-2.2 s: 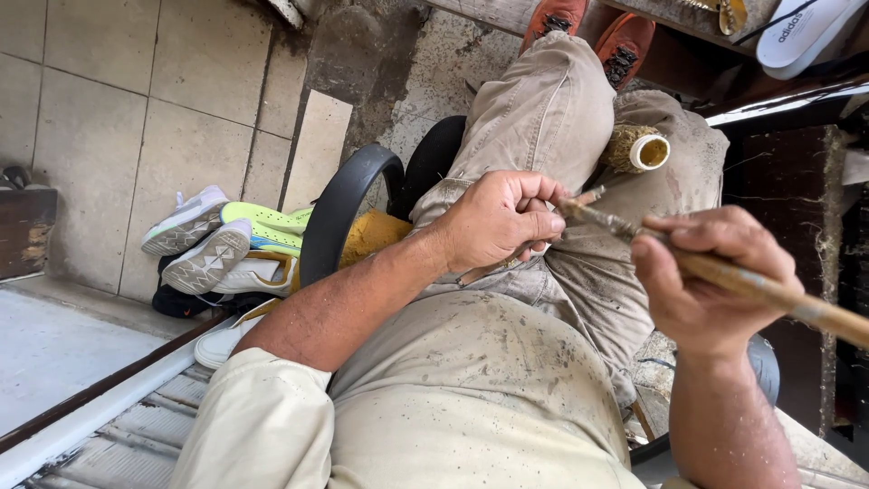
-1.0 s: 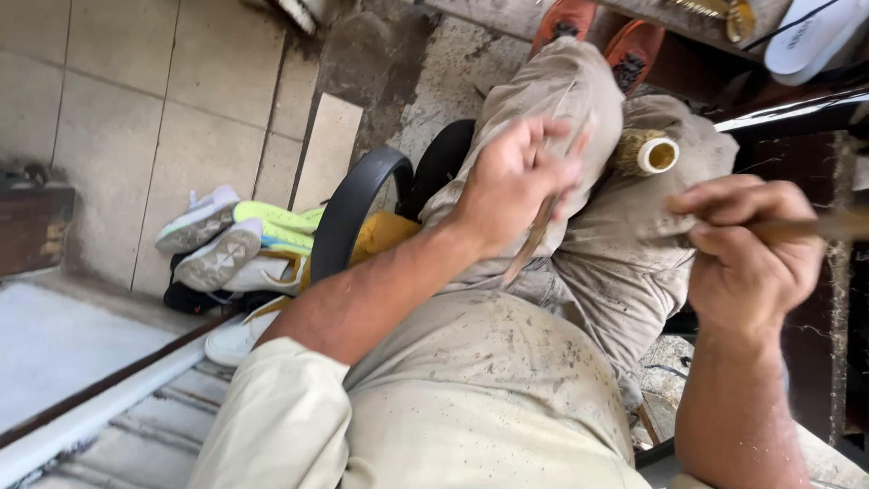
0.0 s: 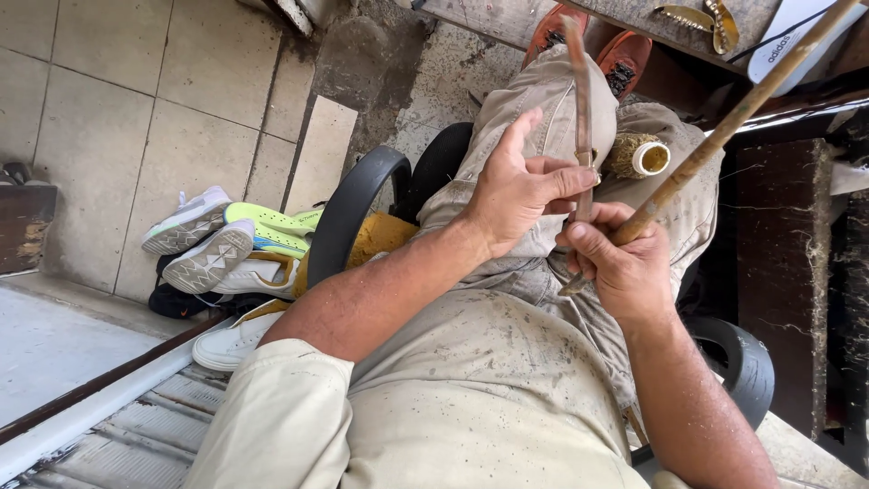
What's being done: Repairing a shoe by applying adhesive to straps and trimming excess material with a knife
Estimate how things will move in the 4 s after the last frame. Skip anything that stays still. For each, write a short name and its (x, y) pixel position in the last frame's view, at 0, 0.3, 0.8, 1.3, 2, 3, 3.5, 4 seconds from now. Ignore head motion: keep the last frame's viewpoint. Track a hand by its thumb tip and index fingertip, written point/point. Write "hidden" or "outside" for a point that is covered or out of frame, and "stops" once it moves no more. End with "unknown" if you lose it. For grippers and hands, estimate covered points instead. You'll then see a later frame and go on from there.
long wooden-handled glue brush: (706, 149) (738, 281) (724, 342) (742, 335) (742, 251) (751, 313) (746, 348) (824, 333)
tan leather strap with metal buckle: (584, 136) (569, 119) (569, 111) (574, 118) (582, 113) (587, 100) (570, 69) outside
left hand: (594, 176)/(538, 117) (582, 157)/(535, 86) (585, 156)/(539, 71) (589, 165)/(546, 71) (602, 169)/(558, 70) (604, 159)/(562, 55) (598, 147)/(571, 55) outside
right hand: (570, 225)/(575, 219) (719, 258)/(691, 248) (645, 301)/(647, 304) (683, 308)/(683, 309) (709, 239)/(719, 231) (680, 279)/(699, 286) (618, 288)/(610, 297) (738, 273)/(742, 275)

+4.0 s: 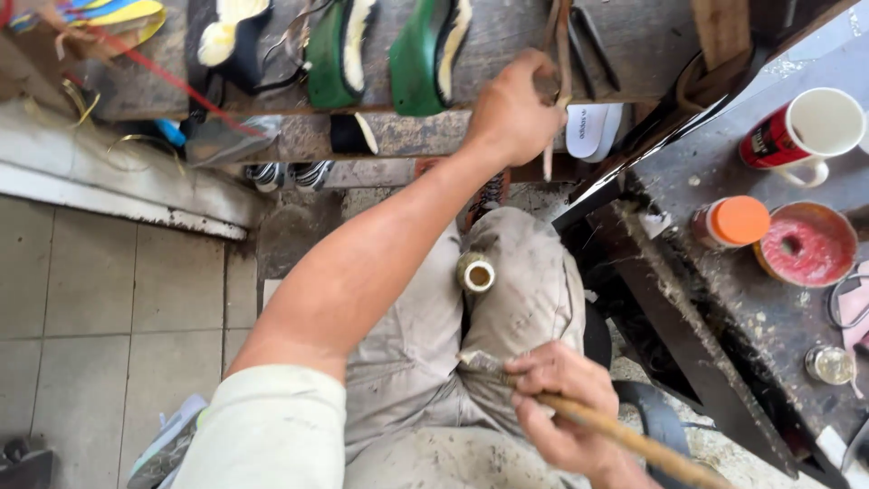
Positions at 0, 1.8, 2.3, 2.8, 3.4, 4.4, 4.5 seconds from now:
long wooden-handled glue brush: (597, 422) hidden hidden (593, 345) (559, 298) (550, 309) (555, 313)
tan leather strap with metal buckle: (559, 82) hidden (499, 63) hidden hidden hidden hidden
thin black and tan strap: hidden outside (306, 90) (228, 272) (291, 352) (363, 360) (360, 360)
left hand: (557, 116)/(552, 78) (297, 12)/(307, 20) (297, 20)/(296, 0) (234, 235)/(226, 222) (291, 348)/(288, 327) (358, 342)/(367, 323) (354, 344)/(364, 323)

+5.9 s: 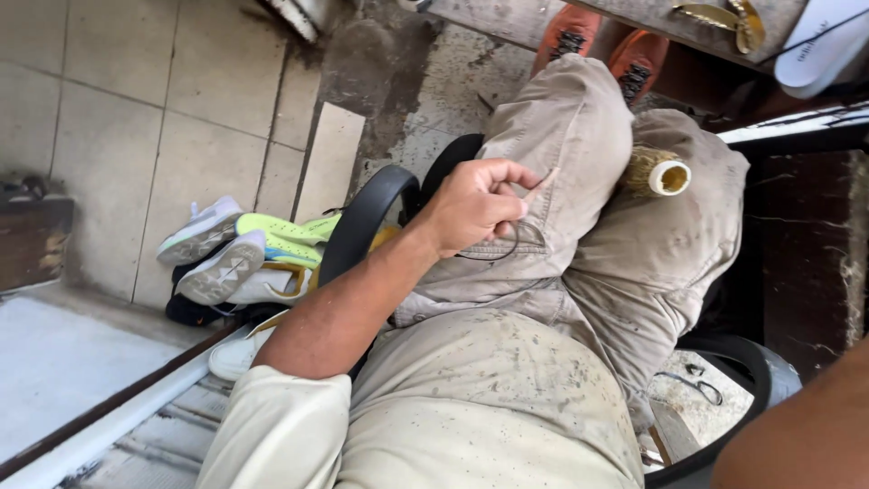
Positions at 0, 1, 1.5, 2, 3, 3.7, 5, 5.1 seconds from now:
long wooden-handled glue brush: hidden (729, 277) (726, 299) (760, 259) (713, 302) (737, 286) (703, 121) (712, 118)
thin black and tan strap: hidden (545, 261) (545, 262) (543, 265) (548, 267) (544, 267) (589, 155) (589, 151)
left hand: (522, 211)/(535, 189) (555, 241)/(576, 223) (555, 241)/(577, 223) (552, 247)/(583, 225) (558, 244)/(570, 229) (553, 247)/(580, 223) (580, 133)/(558, 106) (583, 128)/(558, 100)
right hand: (862, 226)/outside (661, 255)/(728, 249) (661, 275)/(727, 256) (693, 247)/(771, 235) (636, 274)/(689, 264) (664, 265)/(720, 247) (598, 217)/(628, 215) (574, 197)/(613, 190)

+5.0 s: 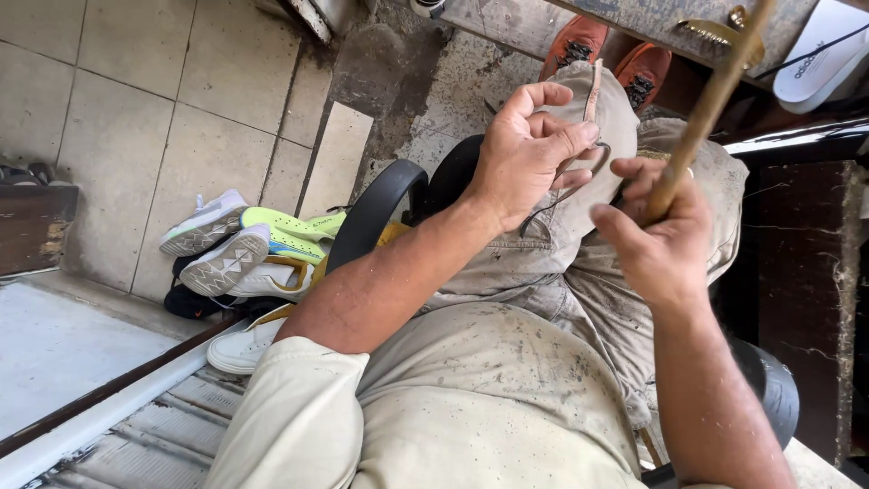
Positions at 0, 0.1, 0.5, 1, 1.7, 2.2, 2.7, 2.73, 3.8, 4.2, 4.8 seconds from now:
long wooden-handled glue brush: (706, 115) (715, 112) (626, 54) (644, 35) (703, 227) (699, 277) (697, 253) (696, 251) (703, 258) (699, 278) (704, 253)
thin black and tan strap: (597, 147) (598, 142) (588, 79) (570, 96) (479, 75) (491, 77) (492, 85) (491, 84) (495, 79) stops
left hand: (590, 124)/(569, 100) (593, 119)/(569, 94) (591, 78)/(561, 38) (534, 174)/(534, 158) (531, 134)/(534, 100) (545, 139)/(547, 103) (555, 148)/(554, 111) (554, 147)/(553, 111) (553, 144)/(555, 107) (551, 145)/(552, 107) (553, 152)/(555, 114)
right hand: (604, 207)/(633, 204) (582, 187)/(619, 180) (561, 131)/(564, 128) (556, 83)/(574, 90) (714, 217)/(687, 207) (607, 242)/(633, 241) (624, 251)/(650, 237) (626, 251)/(651, 238) (622, 231)/(646, 227) (613, 246)/(631, 241) (631, 249)/(646, 236)

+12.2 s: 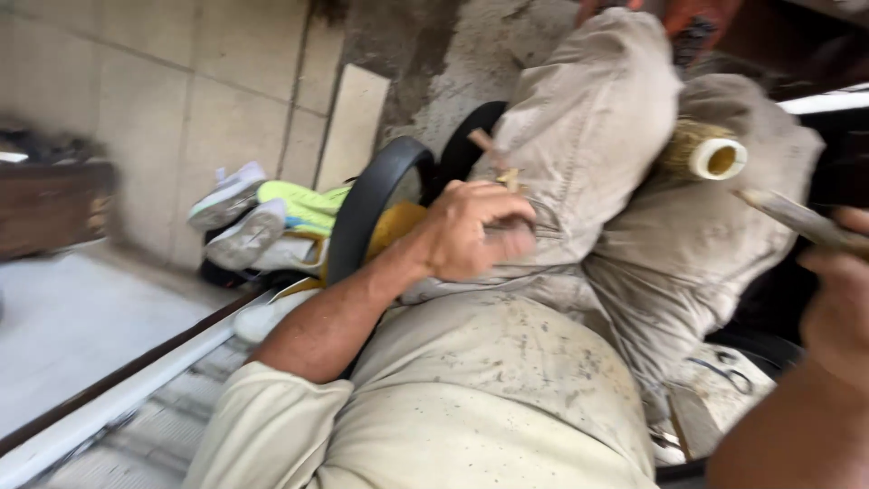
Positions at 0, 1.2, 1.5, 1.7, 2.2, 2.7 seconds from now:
long wooden-handled glue brush: hidden (825, 316) (809, 299) (837, 282) (821, 259) (830, 292)
tan leather strap with gold ornament: (504, 173) (552, 247) (556, 254) (558, 249) (568, 250) (571, 250)
left hand: (530, 241)/(529, 218) (590, 210)/(579, 149) (589, 222)/(593, 149) (592, 218)/(588, 143) (599, 215)/(592, 140) (602, 219)/(590, 136)

